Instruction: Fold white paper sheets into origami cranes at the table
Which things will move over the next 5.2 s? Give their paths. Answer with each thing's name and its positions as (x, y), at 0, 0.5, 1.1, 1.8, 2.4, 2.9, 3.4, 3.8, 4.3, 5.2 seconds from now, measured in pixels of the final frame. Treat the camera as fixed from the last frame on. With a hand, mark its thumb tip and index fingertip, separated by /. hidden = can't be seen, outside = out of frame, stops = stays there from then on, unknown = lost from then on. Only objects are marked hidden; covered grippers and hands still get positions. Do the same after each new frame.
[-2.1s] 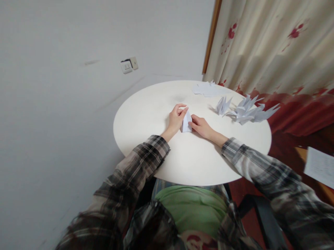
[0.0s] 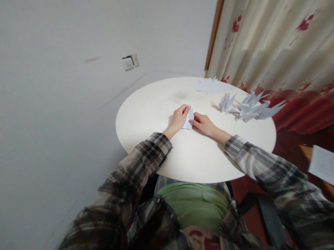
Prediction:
left hand: (190, 107)/(191, 110) (191, 107)/(191, 111) (192, 110)/(193, 110) (193, 112)/(193, 111) stops

